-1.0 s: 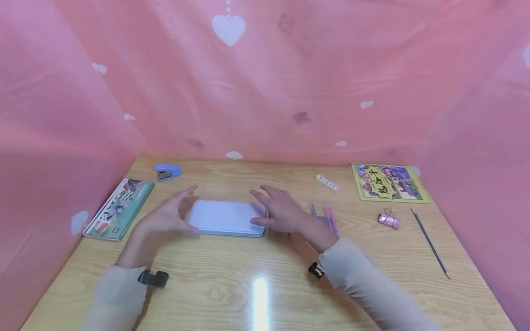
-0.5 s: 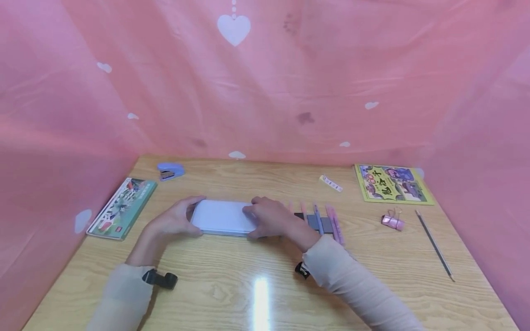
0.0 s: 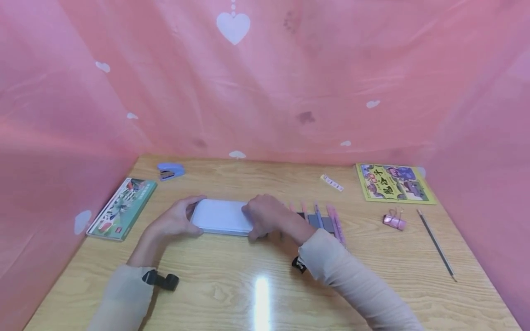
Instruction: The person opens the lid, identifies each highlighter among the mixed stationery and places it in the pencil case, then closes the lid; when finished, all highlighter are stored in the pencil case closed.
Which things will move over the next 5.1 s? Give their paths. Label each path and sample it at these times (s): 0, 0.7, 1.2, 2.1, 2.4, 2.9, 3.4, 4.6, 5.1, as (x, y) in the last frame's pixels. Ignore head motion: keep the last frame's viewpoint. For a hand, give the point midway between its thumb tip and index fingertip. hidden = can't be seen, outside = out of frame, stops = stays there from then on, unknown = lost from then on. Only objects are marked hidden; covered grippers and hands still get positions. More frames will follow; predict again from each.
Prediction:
pale lavender pencil case: (227, 218) (227, 217) (227, 206) stops
pale yellow highlighter: hidden hidden (269, 220) (269, 220) (269, 220) (269, 216) (269, 214) (206, 194) (202, 207)
left hand: (213, 214) (211, 210) (203, 202) stops
right hand: (258, 229) (252, 212) (262, 174) (275, 179) (277, 204) (279, 201) (280, 208) (222, 196) (217, 208)

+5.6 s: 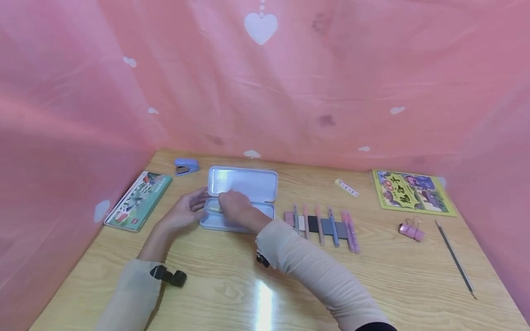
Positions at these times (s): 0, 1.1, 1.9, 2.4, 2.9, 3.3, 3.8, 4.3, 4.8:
pale yellow highlighter: (217, 209) (232, 210) stops
grey highlighter: (296, 219) (296, 219) (302, 223) (301, 206) (272, 191) (228, 193) (218, 200) (218, 208) (231, 210)
right hand: (232, 210) (309, 203) (307, 214) (302, 197) (275, 190) (236, 195) (233, 206) (231, 211) (266, 199)

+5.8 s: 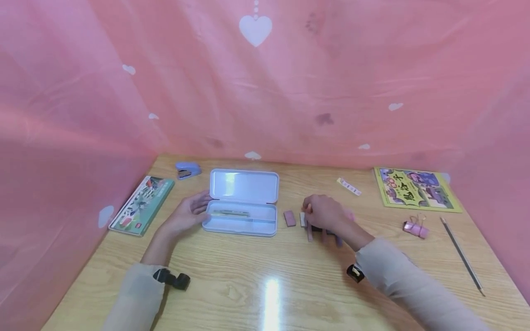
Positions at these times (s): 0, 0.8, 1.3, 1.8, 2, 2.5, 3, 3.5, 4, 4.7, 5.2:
peach-pink highlighter: (310, 229) (312, 217) (309, 204) (256, 192) (239, 193) (221, 203) (218, 207) (230, 209) stops
coral-pink highlighter: (325, 234) (325, 234) (325, 234) (325, 234) (325, 234) (325, 234) (325, 234) (325, 234) (325, 234) (324, 228) (322, 220)
right hand: (314, 213) (313, 203) (307, 193) (260, 192) (245, 195) (232, 207) (230, 210) (247, 199) (324, 191) (336, 214) (327, 203)

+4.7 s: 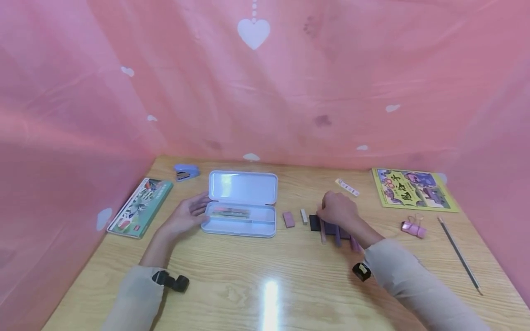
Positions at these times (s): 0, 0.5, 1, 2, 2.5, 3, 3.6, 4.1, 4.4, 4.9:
coral-pink highlighter: (323, 228) (321, 220) (315, 196) (216, 201) (219, 206) (231, 206) stops
periwinkle blue highlighter: (338, 234) (338, 234) (338, 234) (338, 234) (338, 234) (338, 234) (338, 234) (334, 232) (334, 231) (330, 202)
right hand: (334, 214) (325, 203) (314, 190) (228, 206) (229, 205) (238, 203) (334, 192) (341, 210) (342, 214) (330, 197)

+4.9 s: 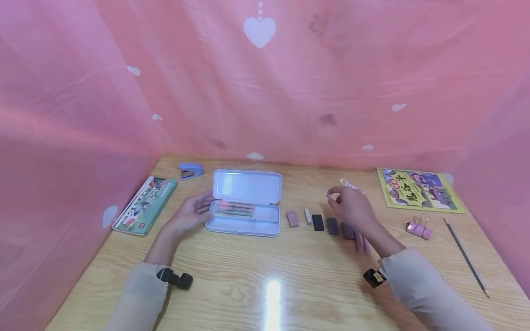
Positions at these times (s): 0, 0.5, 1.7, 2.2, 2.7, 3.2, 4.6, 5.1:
periwinkle blue highlighter: (336, 201) (272, 195) (241, 213) (256, 217) stops
pink highlighter: (357, 241) (357, 241) (357, 241) (357, 241) (357, 241) (357, 233) (301, 190) (253, 195)
right hand: (335, 196) (276, 196) (251, 213) (292, 194) (359, 200) (363, 218) (300, 191) (256, 197)

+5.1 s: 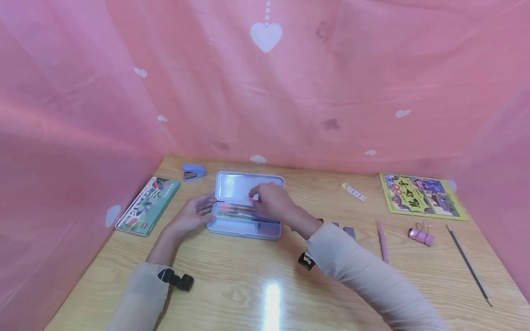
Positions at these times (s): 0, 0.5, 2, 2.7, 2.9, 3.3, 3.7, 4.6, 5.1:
pink highlighter: (256, 198) (249, 210) (254, 215) stops
lilac-pink highlighter: (383, 241) (383, 241) (383, 241) (386, 235) (385, 231) (344, 208) (284, 199) (254, 208) (251, 210)
right hand: (258, 200) (255, 209) (385, 216) (388, 228) (385, 222) (349, 209) (290, 199) (261, 207) (261, 210)

